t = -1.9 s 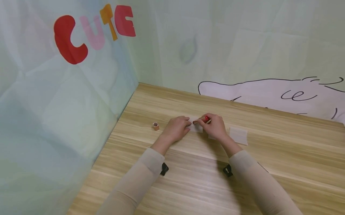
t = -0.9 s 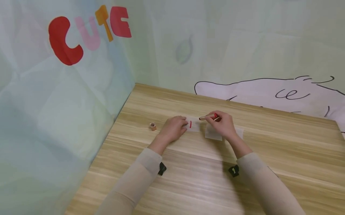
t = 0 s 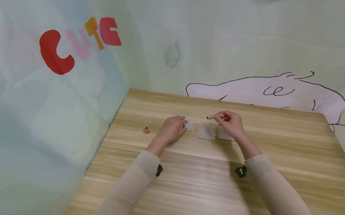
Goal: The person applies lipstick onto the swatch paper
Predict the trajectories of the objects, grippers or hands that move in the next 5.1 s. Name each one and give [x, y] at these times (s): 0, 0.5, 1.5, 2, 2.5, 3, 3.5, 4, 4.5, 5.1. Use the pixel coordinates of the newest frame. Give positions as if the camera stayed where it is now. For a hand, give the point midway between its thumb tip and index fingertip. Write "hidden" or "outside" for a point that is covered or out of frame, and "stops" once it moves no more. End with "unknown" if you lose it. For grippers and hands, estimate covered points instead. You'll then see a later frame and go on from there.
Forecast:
red lipstick in rose-gold tube: [217, 116] [225, 116] [230, 118] [230, 119] [224, 121] [219, 121] [214, 123] [213, 124] [213, 126] [213, 129]
left hand: [181, 125] [187, 125] [194, 129] [194, 131] stops
right hand: [208, 116] [215, 115] [220, 117] [220, 117] [214, 120] [210, 120] [205, 123] [203, 124] [203, 127] [203, 130]

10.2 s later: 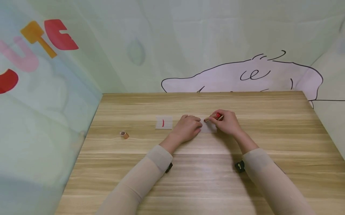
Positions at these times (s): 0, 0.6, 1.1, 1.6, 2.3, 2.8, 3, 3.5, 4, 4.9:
red lipstick in rose-gold tube: [213, 118] [213, 123] [216, 119] [219, 116] [216, 116] [214, 115] [213, 114] [210, 113] [206, 114] [201, 115]
right hand: [203, 118] [202, 124] [206, 120] [209, 115] [207, 115] [206, 115] [204, 114] [202, 114] [198, 115] [192, 116]

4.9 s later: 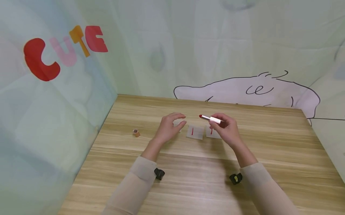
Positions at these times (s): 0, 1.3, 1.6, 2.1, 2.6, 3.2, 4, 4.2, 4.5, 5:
red lipstick in rose-gold tube: [211, 119] [203, 117] [199, 117] [194, 118] [191, 121] [191, 121] [192, 121] stops
right hand: [203, 120] [196, 117] [192, 118] [187, 119] [187, 119] [187, 121] [187, 121] [187, 123] stops

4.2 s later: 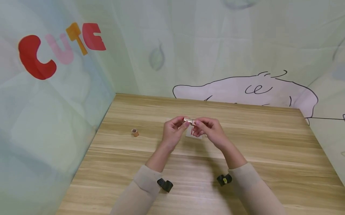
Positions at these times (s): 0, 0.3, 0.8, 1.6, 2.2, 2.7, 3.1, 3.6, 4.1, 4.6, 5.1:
left hand: [182, 120] [183, 121] [182, 122] [181, 123] [171, 123] [161, 123] [151, 125] [142, 127] [136, 128] [130, 128] [129, 131]

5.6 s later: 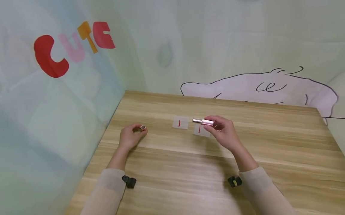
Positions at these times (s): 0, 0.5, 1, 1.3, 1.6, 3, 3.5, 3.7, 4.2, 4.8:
red lipstick in rose-gold tube: [203, 122] [206, 121] [207, 121] [209, 119] [212, 119] [211, 119] [208, 121] [207, 122] [205, 124] [209, 126]
rose-gold lipstick cap: [142, 128] [150, 123] [157, 120] [162, 119] [164, 117] [186, 119] [190, 121] [190, 122] [191, 124] [200, 125]
left hand: [139, 129] [148, 124] [155, 121] [159, 120] [161, 118] [182, 120] [187, 124] [187, 125] [187, 126] [194, 127]
right hand: [197, 123] [200, 122] [201, 122] [203, 121] [206, 120] [204, 120] [202, 122] [201, 123] [198, 126] [199, 127]

